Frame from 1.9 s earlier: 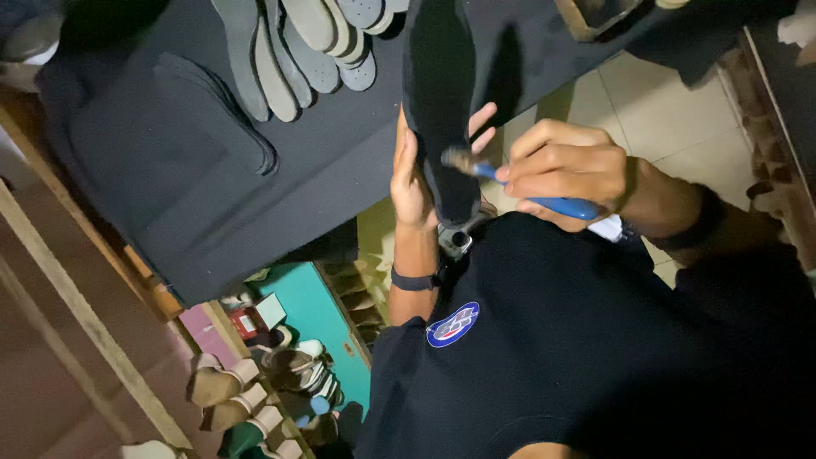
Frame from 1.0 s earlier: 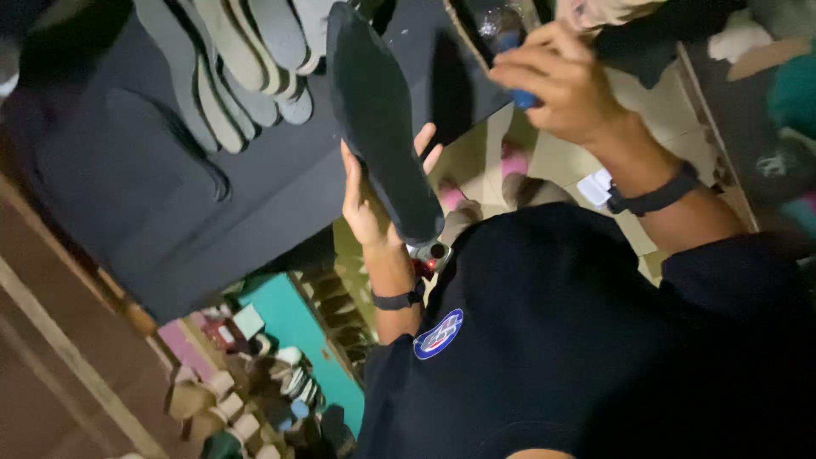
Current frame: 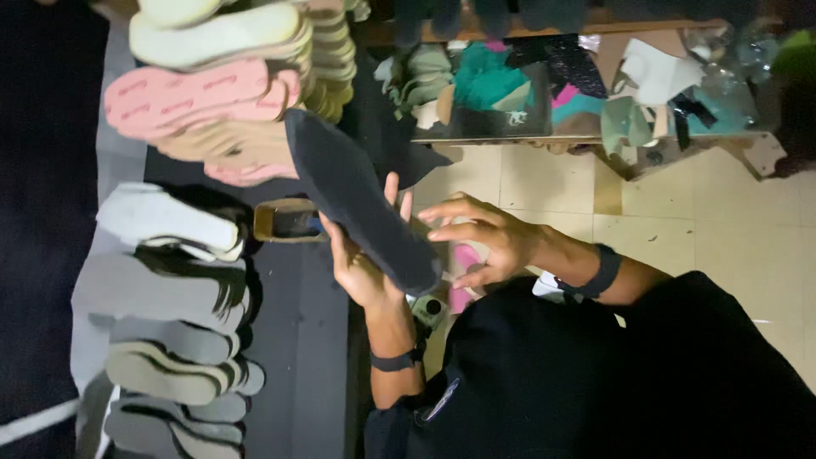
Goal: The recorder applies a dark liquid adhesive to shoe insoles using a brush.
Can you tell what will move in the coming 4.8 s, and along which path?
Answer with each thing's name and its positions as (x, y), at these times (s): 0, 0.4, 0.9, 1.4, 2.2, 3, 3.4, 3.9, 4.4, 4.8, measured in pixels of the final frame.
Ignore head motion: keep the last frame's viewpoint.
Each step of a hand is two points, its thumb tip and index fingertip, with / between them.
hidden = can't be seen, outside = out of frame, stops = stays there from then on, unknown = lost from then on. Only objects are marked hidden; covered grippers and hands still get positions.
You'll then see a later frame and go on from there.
dark grey insole: (358, 200) (506, 68) outside outside outside hidden hidden hidden hidden hidden
left hand: (321, 226)/(332, 182) (461, 80)/(470, 32) outside outside outside outside outside (253, 449)/(247, 419) outside outside
right hand: (455, 286)/(435, 235) (547, 217)/(572, 141) (652, 31)/outside outside outside outside outside (326, 298)/(320, 295) outside outside

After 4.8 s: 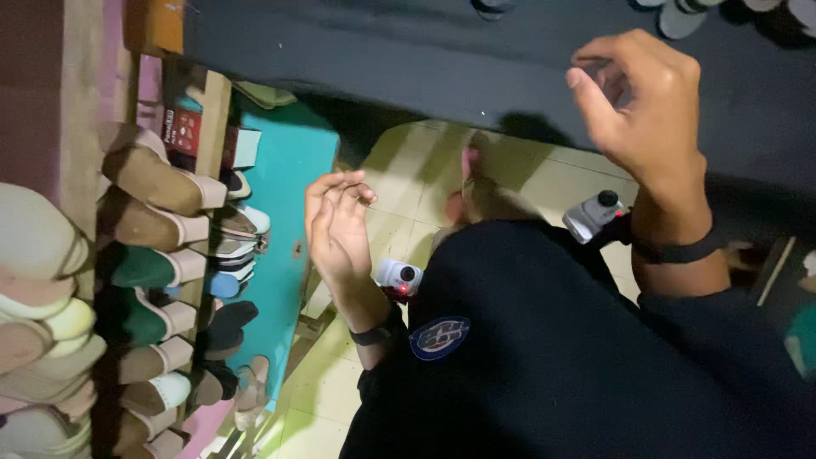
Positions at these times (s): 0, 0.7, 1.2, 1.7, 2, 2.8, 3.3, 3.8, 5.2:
dark grey insole: (492, 6) (492, 6) outside outside outside (777, 121) outside outside outside
left hand: (325, 201)/(336, 175) (293, 90)/(310, 71) (283, 91)/(306, 74) (299, 87)/(319, 74) (346, 93)/(367, 76) (773, 163)/(775, 106) outside outside outside
right hand: (580, 74)/(583, 61) outside (495, 15)/outside (515, 7)/outside (539, 3)/outside (780, 237)/outside outside outside outside

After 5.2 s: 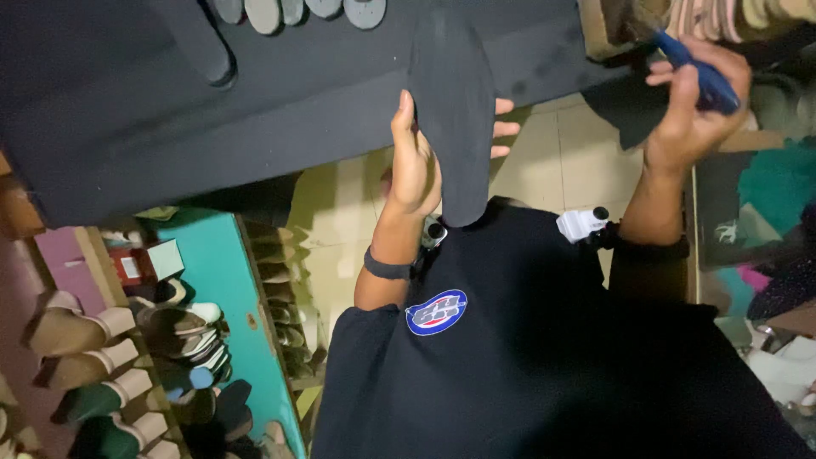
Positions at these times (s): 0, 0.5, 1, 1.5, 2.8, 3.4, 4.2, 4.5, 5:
blue-handled brush: (682, 61) (702, 117) (540, 186) (635, 136) (580, 163) (544, 173) (567, 193) (600, 141) (590, 181)
dark grey insole: (455, 112) (471, 137) (507, 135) (523, 145) (519, 158) (511, 150) (510, 149) (522, 148) (512, 145)
left hand: (404, 95)/(492, 91) (426, 117)/(504, 105) (462, 102)/(545, 98) (487, 122)/(552, 128) (480, 131)/(548, 126) (465, 118)/(548, 121) (458, 116)/(546, 122) (467, 123)/(560, 129) (460, 116)/(555, 120)
right hand: (693, 73)/(705, 57) (720, 138)/(732, 111) (551, 220)/(560, 205) (656, 167)/(674, 143) (622, 205)/(640, 184) (578, 233)/(596, 210) (591, 234)/(600, 216) (638, 195)/(664, 170) (626, 219)/(633, 198)

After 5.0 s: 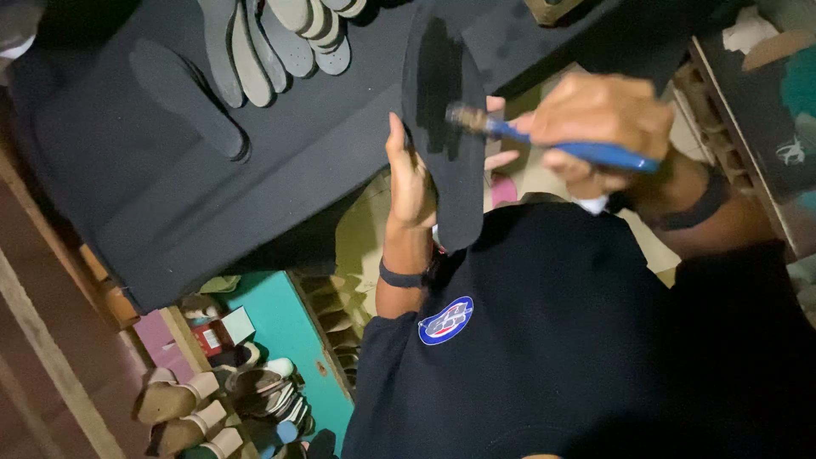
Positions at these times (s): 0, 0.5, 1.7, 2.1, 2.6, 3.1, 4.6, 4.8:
blue-handled brush: (551, 139) (513, 208) (467, 145) (592, 128) (560, 116) (516, 185) (485, 211) (478, 174)
dark grey insole: (446, 125) (447, 124) (384, 142) (504, 103) (447, 123) (443, 118) (418, 150) (425, 160)
left hand: (390, 112)/(480, 91) (391, 110)/(470, 77) (344, 140)/(417, 104) (458, 80)/(528, 65) (395, 113)/(462, 76) (386, 100)/(460, 61) (363, 146)/(425, 103) (381, 146)/(442, 109)
right hand: (550, 160)/(548, 139) (503, 230)/(502, 211) (478, 178)/(486, 151) (577, 173)/(595, 143) (570, 135)/(565, 119) (508, 214)/(511, 191) (492, 241)/(490, 219) (478, 208)/(482, 184)

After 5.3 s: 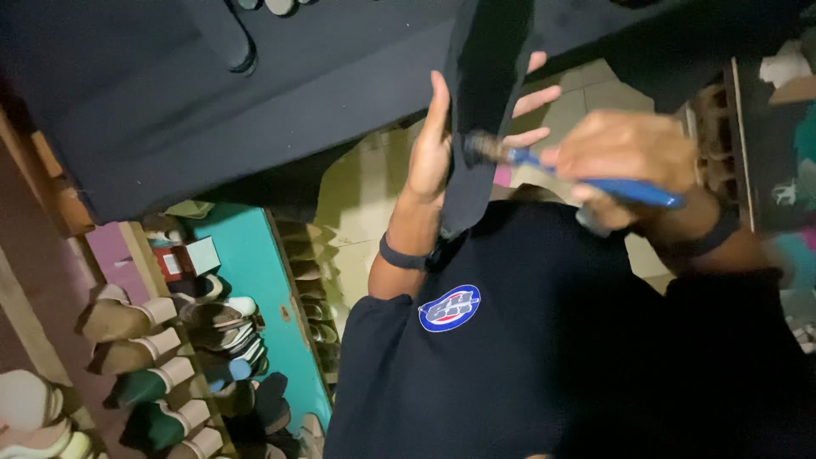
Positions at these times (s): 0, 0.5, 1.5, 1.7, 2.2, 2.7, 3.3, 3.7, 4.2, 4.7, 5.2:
blue-handled brush: (574, 171) (547, 227) (628, 139) (567, 205) (595, 154) (595, 151) (520, 189) (450, 156) (406, 147) (367, 136) (389, 172)
dark grey insole: (483, 102) (473, 81) (502, 82) (492, 77) (505, 78) (483, 82) (416, 78) (360, 84) (279, 84) stops
left hand: (428, 74)/(512, 43) (420, 52)/(502, 13) (451, 55)/(549, 35) (441, 49)/(535, 15) (460, 63)/(557, 43) (434, 67)/(518, 27) (365, 63)/(422, 20) (308, 58)/(375, 29) (217, 65)/(270, 27) (220, 69)/(267, 24) (214, 57)/(266, 23)
right hand: (568, 197)/(566, 166) (539, 258)/(536, 230) (603, 184)/(623, 134) (554, 234)/(559, 209) (581, 174)/(592, 153) (577, 165)/(580, 142) (518, 203)/(514, 191) (444, 187)/(448, 162) (403, 175)/(408, 147) (363, 155)/(368, 130) (387, 195)/(385, 176)

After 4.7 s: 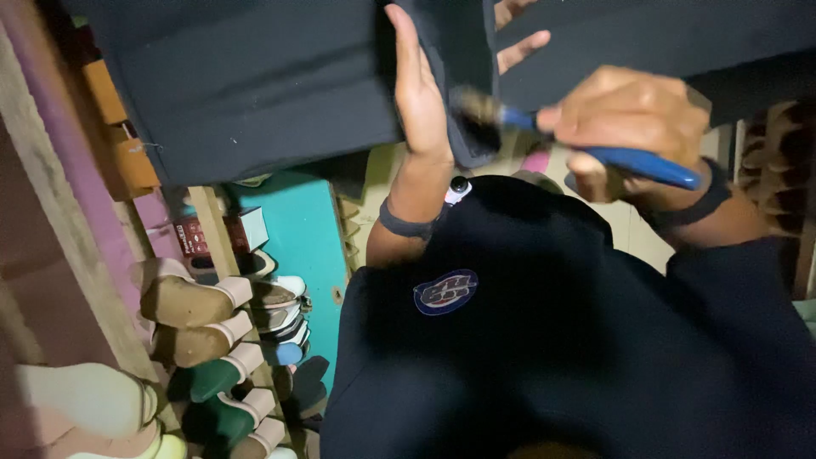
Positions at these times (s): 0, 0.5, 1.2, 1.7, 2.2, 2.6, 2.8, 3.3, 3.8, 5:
blue-handled brush: (574, 138) (583, 182) (683, 188) outside outside (732, 225) (793, 191) (794, 167) outside (724, 161)
dark grey insole: (459, 57) (462, 53) (574, 54) (634, 93) (646, 103) (630, 100) (644, 114) (611, 115) (666, 119) (617, 124)
left hand: (387, 23)/outside (384, 7)/outside (519, 25)/outside (591, 72)/(683, 95) (598, 78)/(691, 74) (581, 69)/(672, 43) (598, 89)/(675, 73) (567, 97)/(633, 95) (616, 102)/(700, 72) (585, 79)/(649, 89)
right hand: (564, 159)/(572, 131) (575, 207)/(574, 185) (680, 201)/(674, 179) (789, 190)/outside (806, 181)/outside (703, 240)/(723, 219) (771, 212)/(783, 184) (736, 179)/(800, 167) (808, 143)/outside (691, 181)/(712, 160)

